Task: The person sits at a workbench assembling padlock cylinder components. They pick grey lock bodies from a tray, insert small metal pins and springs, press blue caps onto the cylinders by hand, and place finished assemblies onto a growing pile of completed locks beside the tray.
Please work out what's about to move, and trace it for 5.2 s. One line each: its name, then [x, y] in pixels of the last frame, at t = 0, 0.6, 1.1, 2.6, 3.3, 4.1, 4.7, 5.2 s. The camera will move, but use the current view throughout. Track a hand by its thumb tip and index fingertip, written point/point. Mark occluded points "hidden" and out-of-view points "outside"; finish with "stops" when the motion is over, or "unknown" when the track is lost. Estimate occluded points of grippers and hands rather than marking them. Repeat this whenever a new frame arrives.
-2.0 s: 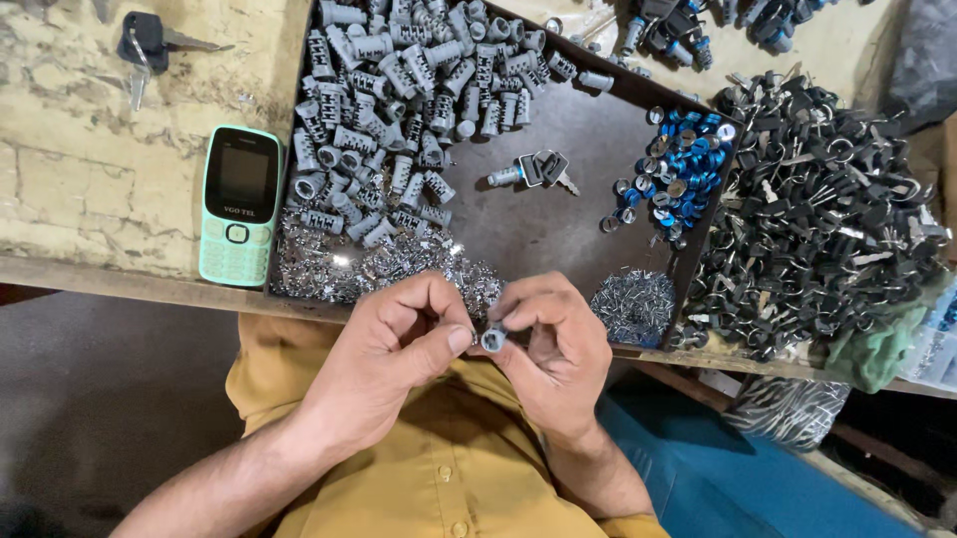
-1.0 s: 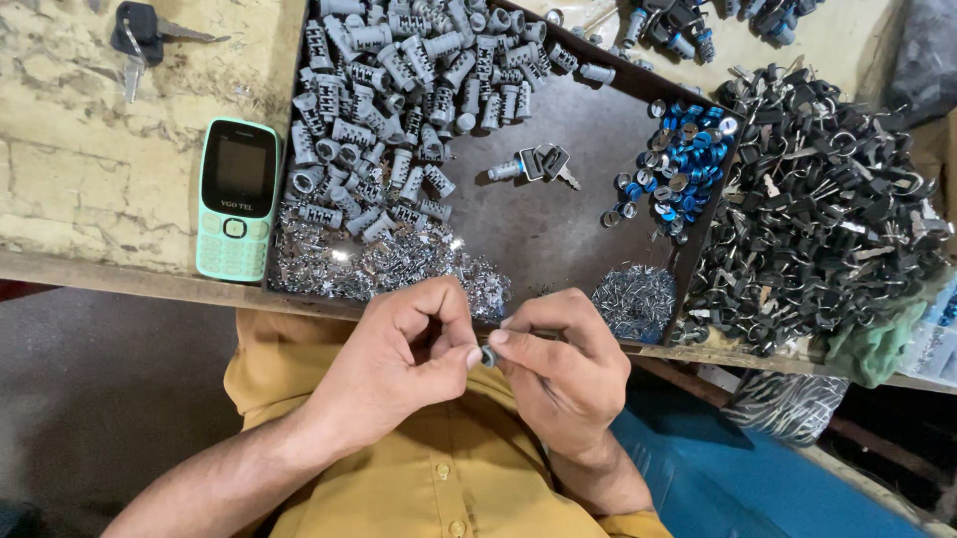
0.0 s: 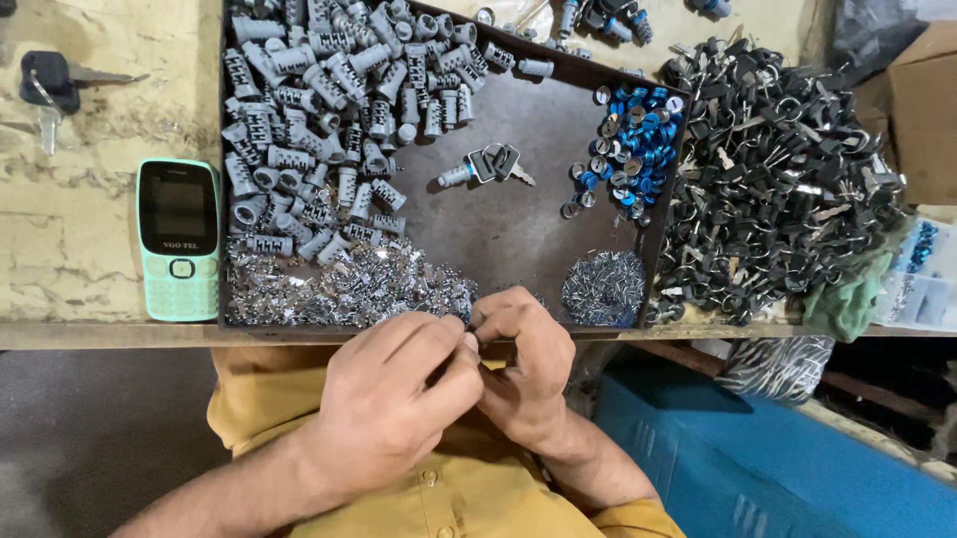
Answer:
grey lock cylinder: [468, 329] [456, 330] [445, 332] hidden hidden hidden hidden hidden
blue cap: hidden [571, 225] [455, 323] [363, 335] [365, 340] [357, 338] [424, 383] [439, 363]
black keys on a ring with lock cylinder: [490, 164] [490, 164] [490, 164] [473, 170] [493, 156] hidden hidden [496, 367]
left hand: [457, 383]/[468, 353] [423, 332]/[418, 321] [447, 352]/[440, 341] [364, 348]/[361, 331] [367, 358]/[364, 335] [359, 353]/[357, 339] [412, 392]/[425, 380] [453, 419]/[474, 401]
right hand: [456, 331]/[484, 326] [569, 223]/[583, 220] [463, 339]/[467, 301] [472, 201]/[488, 135] [474, 164]/[478, 130] [479, 189]/[465, 165] [506, 258]/[494, 248] [517, 362]/[520, 335]

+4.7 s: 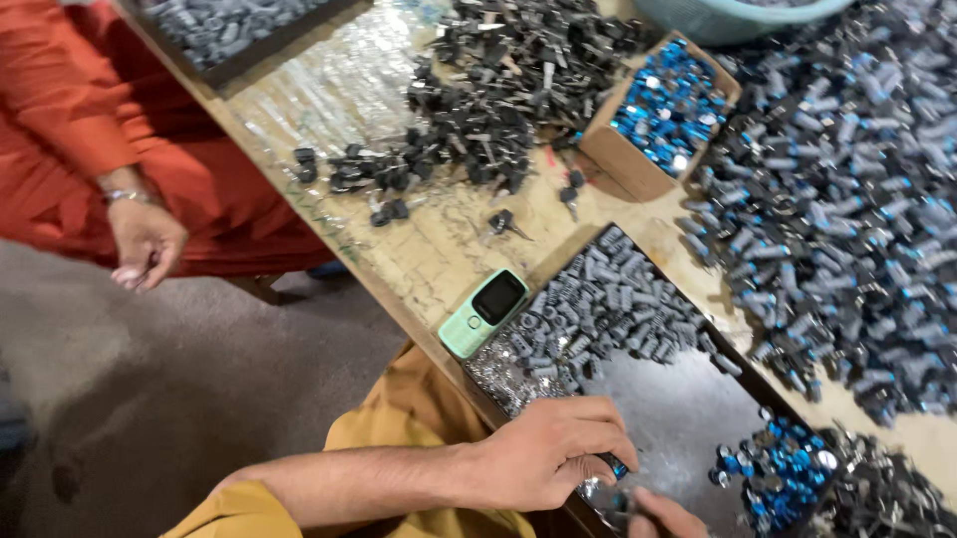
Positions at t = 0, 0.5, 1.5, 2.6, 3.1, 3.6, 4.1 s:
grey lock cylinder: hidden hidden [622, 462] [616, 453] [619, 470] [595, 452] hidden
blue cap: [618, 469] [624, 470] [634, 471] [626, 464] [632, 483] [610, 464] hidden
black keys on a ring with lock cylinder: hidden [611, 536] hidden [681, 500] [662, 488] [646, 479] hidden
left hand: [598, 473]/[627, 464] [609, 515]/[636, 509] [635, 467]/[649, 448] [618, 457]/[623, 459] [635, 481]/[645, 465] [620, 473]/[628, 419] [584, 406]/[582, 388]
right hand: [629, 476]/[623, 461] outside/[647, 521] [647, 476]/[645, 442] [639, 492]/[662, 466] [648, 509]/[651, 476] [620, 473]/[613, 445] [630, 421]/[649, 390]

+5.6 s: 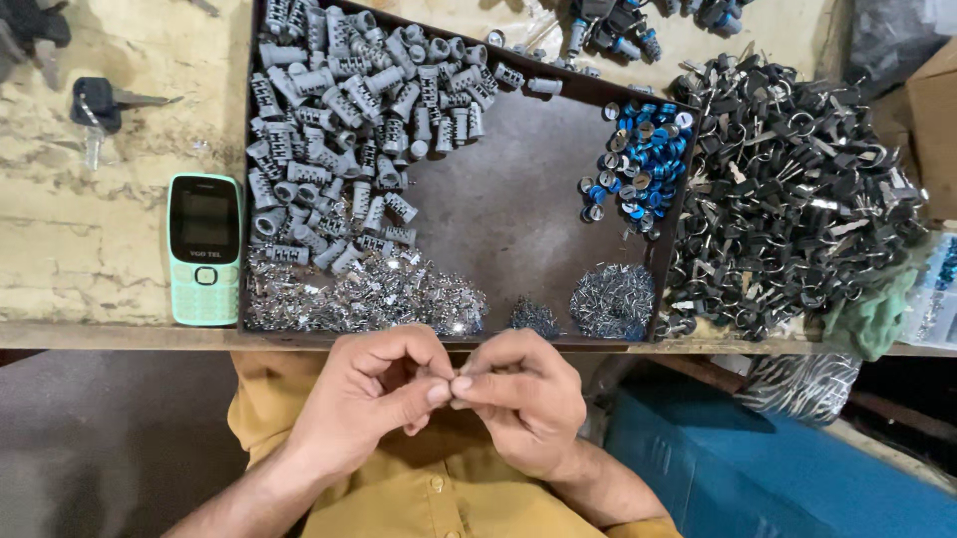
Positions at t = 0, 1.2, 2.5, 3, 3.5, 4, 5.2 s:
small metal piece with spring: hidden hidden hidden hidden hidden [548, 351] [630, 337]
left hand: [447, 384]/[445, 382] [451, 358]/[443, 362] [492, 354]/[485, 355] [496, 346]/[492, 345] [513, 358]/[507, 359] [534, 337]/[532, 348] [631, 334]/[625, 340]
right hand: [456, 393]/[460, 382] [549, 285]/[551, 276] [536, 344]/[537, 316] [659, 307]/[668, 301] [666, 305]/[656, 313] [552, 351]/[567, 346] [625, 343]/[649, 335]

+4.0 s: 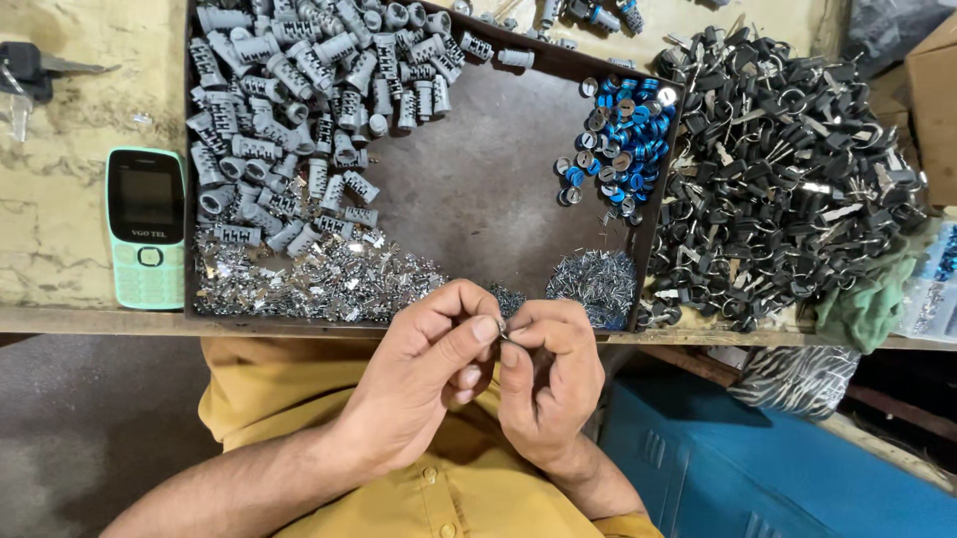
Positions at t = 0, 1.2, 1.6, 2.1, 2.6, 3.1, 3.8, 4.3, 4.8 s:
grey lock cylinder: hidden hidden hidden hidden hidden [353, 146] [402, 300] [436, 326] [430, 347]
small metal piece with spring: [504, 336] [596, 323] [573, 306] [414, 322] hidden hidden [378, 321] [418, 338] hidden
left hand: [488, 322]/[487, 334] [596, 320]/[591, 326] [569, 302]/[561, 311] [410, 318]/[405, 326] [353, 304]/[348, 312] [357, 306]/[352, 314] [366, 311]/[364, 319] [406, 333]/[397, 345] [418, 350]/[390, 349]
right hand: [509, 337]/[524, 331] [592, 330]/[615, 321] [638, 296]/[645, 281] [431, 215]/[404, 186] [363, 178]/[344, 152] [385, 165]/[353, 130] [410, 307]/[410, 280] [447, 321]/[426, 300] [441, 336]/[418, 316]

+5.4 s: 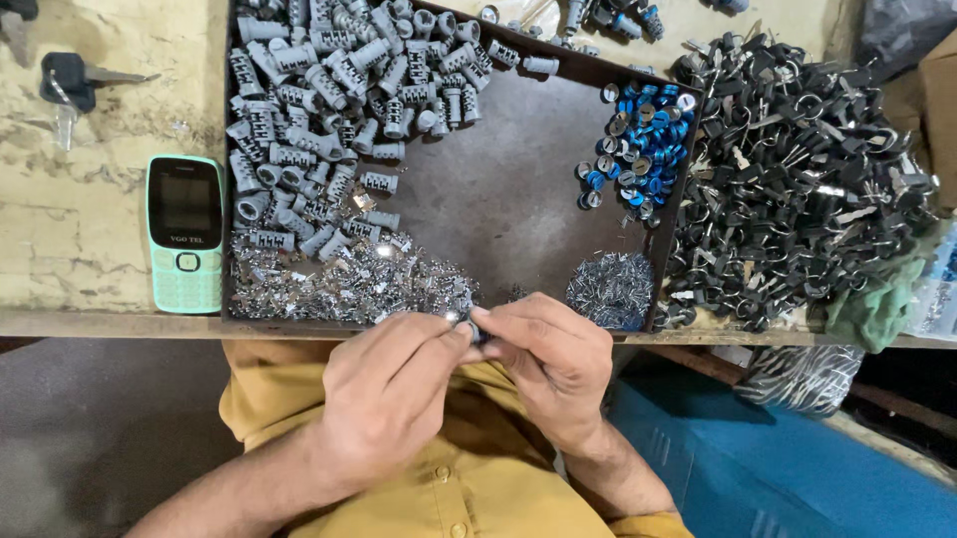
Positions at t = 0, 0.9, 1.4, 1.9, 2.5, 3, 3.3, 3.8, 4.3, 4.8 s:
blue cap: hidden [628, 195] [532, 286] [592, 47] hidden hidden hidden hidden hidden hidden
blue cap: hidden hidden hidden hidden hidden [634, 173] [581, 260] [487, 326] [473, 333] [491, 321]
left hand: [458, 349]/[457, 335] [448, 319]/[446, 308] [449, 330]/[448, 323] [452, 352]/[452, 336] [455, 347]/[448, 335] [454, 343]/[455, 330] [471, 349]/[465, 337] [477, 353]/[468, 339] [464, 339]/[451, 327] [492, 330]/[490, 307]
right hand: [482, 340]/[482, 312] [630, 210]/[634, 196] [539, 295]/[541, 253] [606, 56]/[597, 26] [634, 118]/[625, 102] [635, 183]/[638, 150] [580, 274]/[581, 245] [495, 340]/[496, 309] [481, 347]/[472, 321] [533, 340]/[537, 301]

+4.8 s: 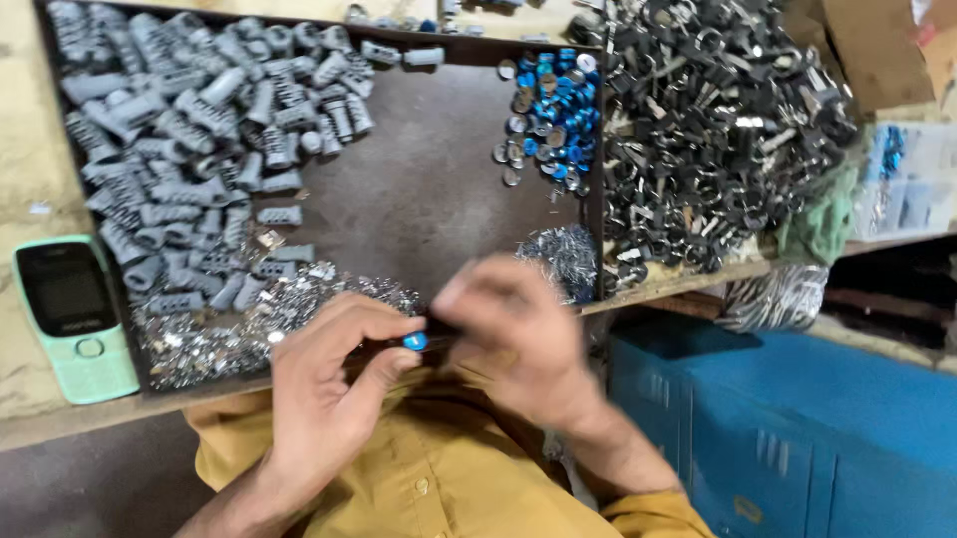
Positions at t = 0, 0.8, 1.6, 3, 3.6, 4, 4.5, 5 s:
grey lock cylinder: hidden hidden hidden [389, 357] [389, 365] [395, 369] [403, 375] [410, 381]
blue cap: [414, 341] [420, 337] [421, 336] [403, 354] [408, 363] [407, 374] [402, 383] [425, 385]
black keys on a ring: hidden hidden [715, 222] [439, 341] [431, 353] [445, 346] [464, 337] [467, 322]
left hand: [417, 350]/[411, 326] [422, 346]/[416, 320] [425, 342]/[418, 319] [400, 366]/[393, 335] [400, 368]/[394, 351] [381, 375]/[391, 356] [385, 362]/[410, 355] [408, 381]/[431, 372]
right hand: [468, 346]/[456, 310] [622, 211]/[615, 182] [727, 222]/[726, 239] [435, 373]/[429, 316] [437, 359]/[399, 333] [420, 366]/[385, 326] [394, 402]/[393, 351] [399, 429]/[436, 360]

